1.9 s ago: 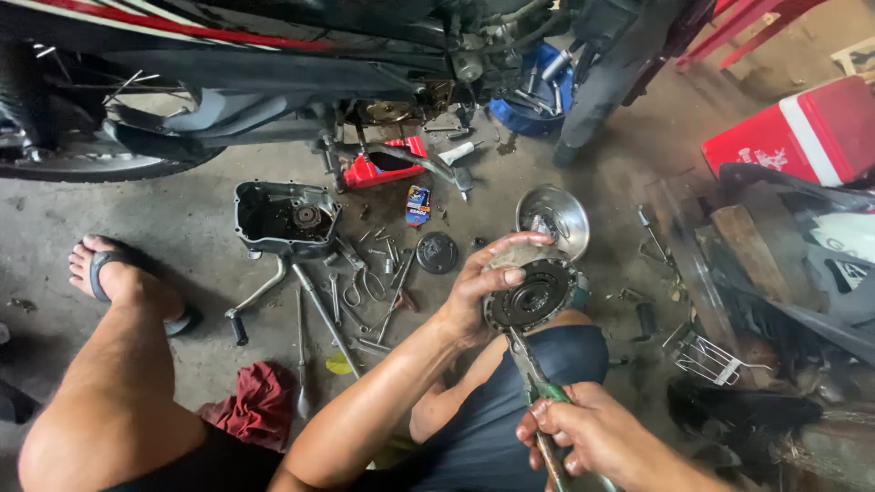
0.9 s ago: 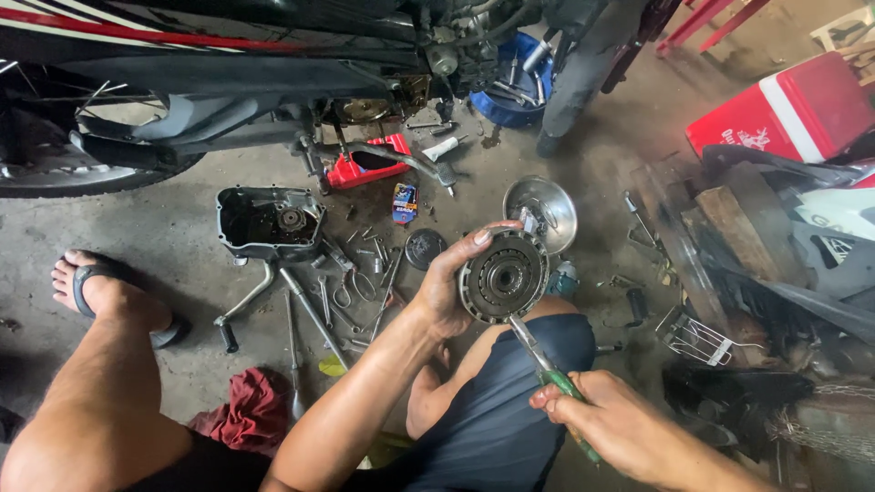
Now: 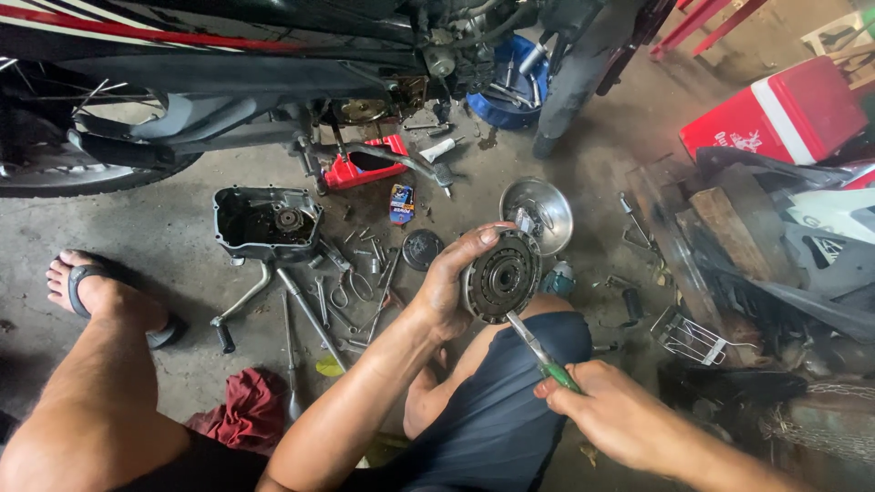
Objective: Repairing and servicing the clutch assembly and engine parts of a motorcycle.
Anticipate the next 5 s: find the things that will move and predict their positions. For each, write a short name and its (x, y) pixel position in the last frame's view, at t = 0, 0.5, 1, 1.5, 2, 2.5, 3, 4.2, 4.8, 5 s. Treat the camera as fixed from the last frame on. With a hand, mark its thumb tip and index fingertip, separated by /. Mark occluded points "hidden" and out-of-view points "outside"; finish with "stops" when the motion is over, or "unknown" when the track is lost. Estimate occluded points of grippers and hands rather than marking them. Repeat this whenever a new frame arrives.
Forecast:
round metal clutch assembly: (502, 277) (500, 274) (499, 276) (499, 278) (502, 288) (500, 286) (493, 274) (496, 279) (475, 268) (479, 273)
green-handled pliers: (550, 366) (550, 370) (563, 368) (563, 373) (557, 373) (553, 363) (548, 368) (545, 381) (564, 334) (564, 284)
left hand: (487, 236)/(512, 228) (488, 238)/(507, 227) (480, 236)/(510, 228) (477, 235)/(509, 233) (482, 256)/(509, 238) (479, 259)/(505, 234) (463, 245)/(497, 221) (463, 261)/(499, 221) (443, 220)/(490, 221) (447, 219)/(507, 227)
right hand: (556, 395)/(550, 402) (548, 384)/(542, 412) (556, 382)/(551, 410) (556, 382)/(549, 410) (558, 394)/(560, 419) (555, 386)/(564, 412) (549, 392)/(548, 417) (540, 395)/(540, 427) (556, 360)/(554, 377) (539, 297)/(554, 302)

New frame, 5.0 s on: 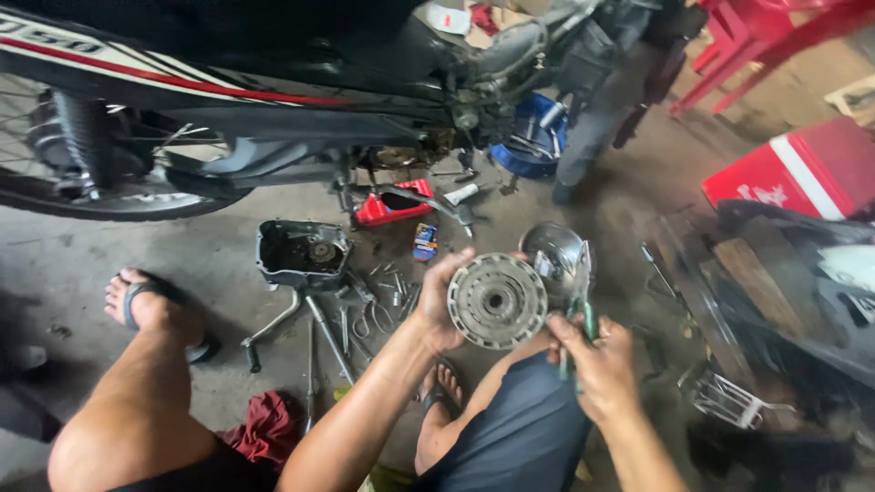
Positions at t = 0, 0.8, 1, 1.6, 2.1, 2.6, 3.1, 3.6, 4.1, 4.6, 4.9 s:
round metal clutch assembly: (496, 301) (515, 313) (522, 311) (521, 312) (525, 292) (498, 294) (490, 286) (483, 286) stops
green-handled pliers: (580, 314) (585, 325) (590, 324) (587, 327) (574, 330) (550, 339) (534, 396) (543, 376) (557, 381) (539, 370) (547, 372)
left hand: (467, 249)/(523, 258) (491, 259)/(538, 275) (493, 259)/(523, 281) (493, 256)/(534, 267) (455, 302)/(500, 220) (463, 299)/(482, 239) (469, 302)/(478, 234) (473, 306)/(477, 239) (452, 292)/(467, 226) (458, 298)/(467, 231) (460, 296)/(468, 228)
right hand: (555, 326)/(570, 332) (551, 341)/(559, 354) (560, 337)/(563, 343) (558, 339)/(565, 342) (551, 327)/(537, 309) (536, 345)/(517, 344) (529, 436)/(518, 430) (537, 404)/(546, 408) (547, 415)/(533, 411) (528, 395)/(532, 388) (534, 402)/(522, 402)

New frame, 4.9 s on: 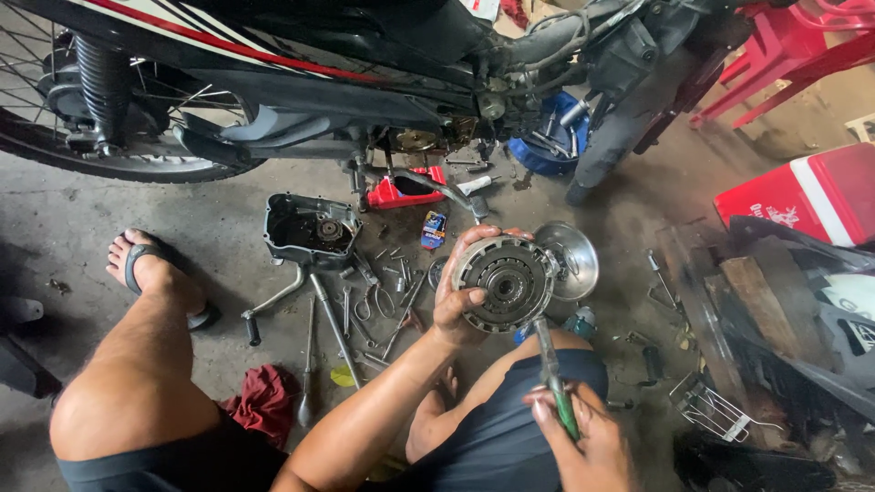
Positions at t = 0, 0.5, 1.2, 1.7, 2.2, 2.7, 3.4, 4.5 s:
round metal clutch assembly: (503, 284) (512, 286) (513, 287) (509, 289) (513, 294) (514, 298) (509, 299) (519, 296)
green-handled pliers: (555, 383) (525, 399) (532, 394) (525, 393) (521, 403) (520, 409) (520, 407) (549, 397)
left hand: (480, 298)/(494, 228) (483, 295)/(504, 230) (502, 306)/(505, 238) (497, 313)/(500, 242) (501, 318)/(501, 249) (502, 323)/(501, 255) (500, 330)/(503, 261) (499, 305)/(523, 245)
right hand: (539, 412)/(527, 410) (562, 460)/(543, 445) (554, 457)/(510, 399) (546, 451)/(501, 413) (536, 453)/(488, 423) (524, 446)/(496, 431) (528, 445)/(494, 445) (547, 427)/(522, 429)

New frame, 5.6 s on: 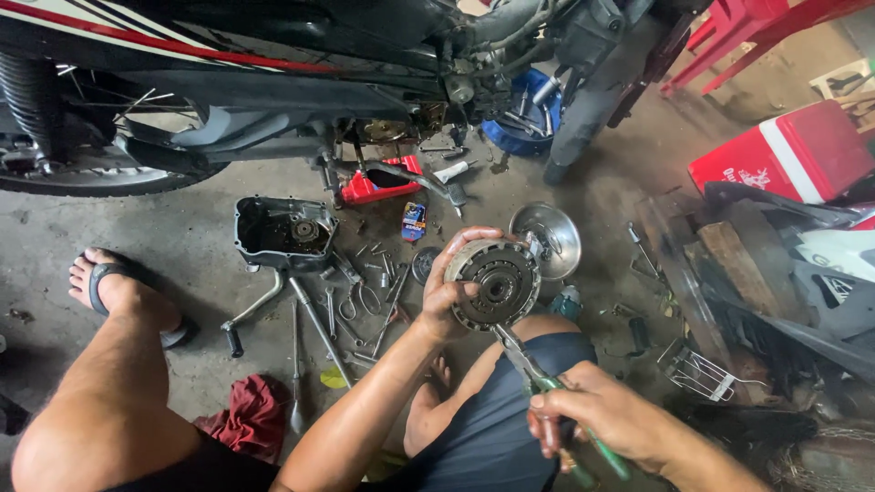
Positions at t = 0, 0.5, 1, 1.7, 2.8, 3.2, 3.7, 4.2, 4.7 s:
green-handled pliers: (544, 388) (550, 382) (545, 380) (536, 373) (534, 364) (539, 374) (532, 382) (529, 384) (505, 390)
left hand: (471, 293)/(496, 232) (466, 288)/(490, 228) (471, 292)/(493, 230) (461, 286)/(491, 230) (467, 289)/(491, 229) (460, 285)/(493, 230) (464, 285)/(495, 228) (475, 303)/(498, 239) (412, 265)/(482, 234)
right hand: (539, 405)/(555, 449) (545, 394)/(559, 427) (540, 392)/(545, 424) (550, 424)/(510, 391) (539, 398)/(520, 393) (548, 408)/(518, 404) (538, 409)/(507, 407) (529, 395)/(522, 421) (522, 416)/(482, 428)

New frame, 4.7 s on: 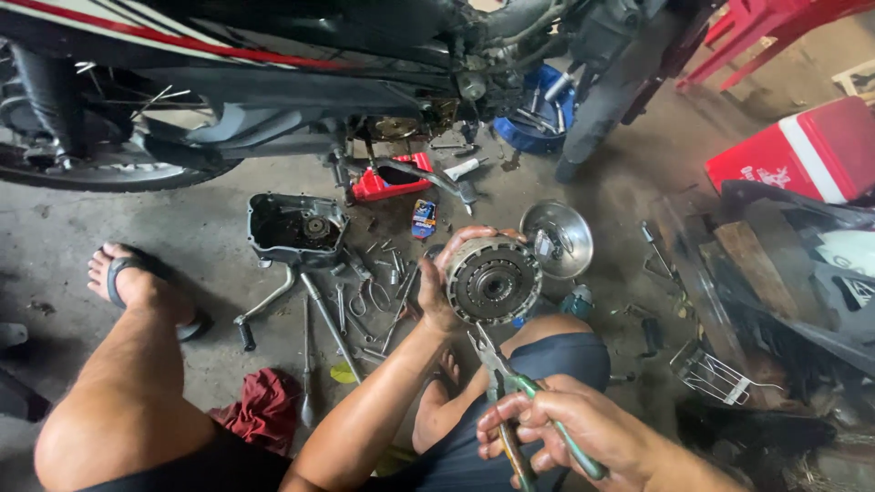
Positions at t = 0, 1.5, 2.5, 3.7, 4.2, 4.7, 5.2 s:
round metal clutch assembly: (494, 280) (492, 287) (498, 284) (476, 278) (483, 295) stops
green-handled pliers: (513, 391) (480, 377) (554, 340) (546, 336) (557, 338) (548, 334) (544, 327)
left hand: (419, 263)/(490, 232) (451, 264)/(487, 239) (474, 279)/(503, 244) (437, 254)/(481, 228) (465, 271)/(506, 257) (479, 269)/(516, 263) (483, 257)/(514, 263)
right hand: (529, 417)/(488, 428) (493, 399)/(473, 397) (561, 373)/(582, 390) (569, 348)/(512, 361) (580, 334)/(544, 366) (562, 346)/(522, 363) (545, 329)/(521, 355)

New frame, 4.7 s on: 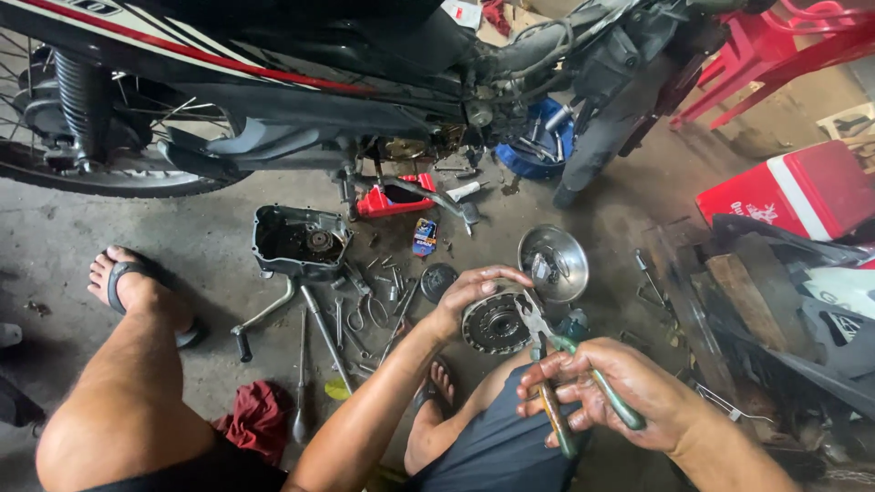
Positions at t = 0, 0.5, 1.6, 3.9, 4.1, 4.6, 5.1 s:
round metal clutch assembly: (498, 318) (495, 318) (502, 303) (449, 273) (455, 275) (483, 289) (485, 293)
green-handled pliers: (556, 355) (552, 349) (490, 375) hidden hidden hidden hidden
left hand: (490, 290)/(525, 285) (492, 279)/(522, 286) (469, 269)/(508, 261) (402, 241)/(448, 215) (414, 244)/(453, 223) (445, 262)/(481, 238) (447, 275)/(481, 247)
right hand: (570, 368)/(530, 383) (553, 350)/(529, 375) (507, 373)/(459, 392) (578, 425)/(584, 413) (590, 374)/(598, 362) (472, 308)/(505, 281) (476, 313)/(508, 283)

